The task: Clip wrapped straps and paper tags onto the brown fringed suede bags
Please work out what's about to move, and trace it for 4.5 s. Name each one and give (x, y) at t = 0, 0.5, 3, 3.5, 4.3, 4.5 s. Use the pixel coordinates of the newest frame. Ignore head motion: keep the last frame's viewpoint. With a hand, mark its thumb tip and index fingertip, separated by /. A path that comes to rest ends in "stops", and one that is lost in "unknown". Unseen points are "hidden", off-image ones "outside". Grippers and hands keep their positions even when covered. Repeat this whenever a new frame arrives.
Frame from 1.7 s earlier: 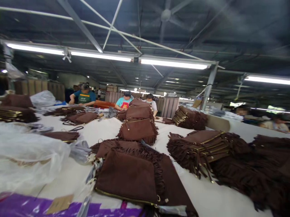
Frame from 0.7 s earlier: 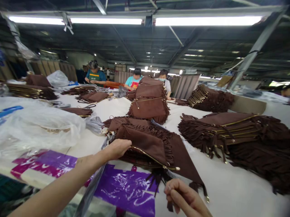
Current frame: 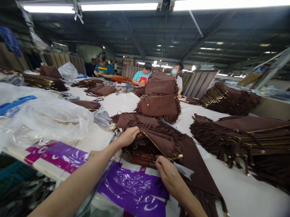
brown fringed suede bag: (152, 146) (154, 146) hidden hidden (160, 146) (161, 144)
plastic-wrapped coiled strap: hidden hidden hidden hidden (88, 166) (99, 155)
left hand: (139, 130)/(138, 135) (138, 133)/(137, 138) outside outside (101, 158)/(106, 157) (114, 144)/(113, 144)
right hand: (158, 162)/(158, 169) (142, 149)/(141, 154) unknown

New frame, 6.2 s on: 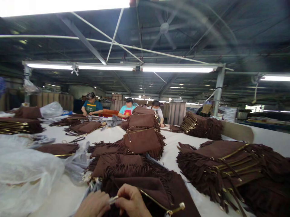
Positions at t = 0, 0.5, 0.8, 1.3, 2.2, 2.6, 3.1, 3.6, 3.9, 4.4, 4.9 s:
brown fringed suede bag: (143, 190) (143, 204) (143, 202) (147, 203) (145, 205) (144, 205) (145, 204) (142, 203) (144, 201) (141, 202) (142, 202)
left hand: (107, 205)/(106, 211) (108, 204)/(114, 184) (100, 208)/(100, 216) (109, 204)/(116, 194) (108, 208)/(116, 211) (112, 202)/(112, 210) (110, 186)/(110, 195) (114, 202)/(114, 204) (115, 206)/(116, 208) (113, 208)/(116, 210) (114, 209)/(116, 215)
right hand: (113, 202)/(117, 203) (112, 200)/(116, 203) (116, 197)/(120, 198) (112, 203)/(122, 201) (113, 205)/(118, 204) (112, 205)/(118, 207) (123, 216)/outside (122, 208)/outside (115, 208)/(120, 201) (116, 206)/(116, 210) (118, 207)/(116, 212)

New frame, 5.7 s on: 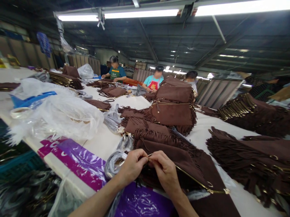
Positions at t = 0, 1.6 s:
brown fringed suede bag: (176, 165) (170, 168)
plastic-wrapped coiled strap: (115, 165) outside
right hand: (152, 159)/(149, 164) outside

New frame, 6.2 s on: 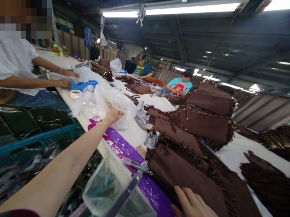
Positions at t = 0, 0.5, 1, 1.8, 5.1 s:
brown fringed suede bag: hidden hidden hidden (174, 129) (186, 177)
left hand: (122, 115)/(120, 111) (120, 112)/(119, 112) (117, 112)/(119, 113) (116, 110)/(118, 112) (133, 111)/(125, 119)

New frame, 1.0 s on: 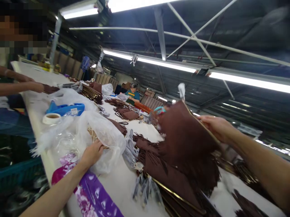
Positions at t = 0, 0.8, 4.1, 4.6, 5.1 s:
brown paper tag with string: hidden hidden (126, 171) (171, 189) (175, 200)
brown fringed suede bag: hidden (166, 172) outside stops
left hand: (102, 146)/(104, 147) (102, 147)/(104, 149) (127, 159)/(115, 170) outside outside
right hand: (192, 116)/(189, 121) (174, 184)/(170, 186) unknown

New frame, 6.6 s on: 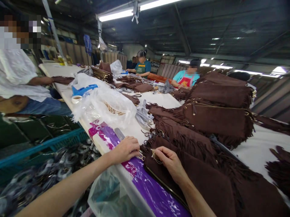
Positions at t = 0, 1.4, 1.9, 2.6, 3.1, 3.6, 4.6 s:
left hand: (142, 155)/(138, 155) (139, 150)/(139, 152) (143, 148)/(145, 149) (142, 154)/(146, 156) (132, 148)/(134, 151) (144, 146)/(143, 148) (146, 149)/(144, 153)
right hand: (155, 150)/(155, 157) (148, 153)/(146, 157) (143, 156)/(143, 156) (146, 151)/(149, 155) (145, 153)/(146, 154) (145, 145)/(144, 150) (146, 145)/(144, 146)

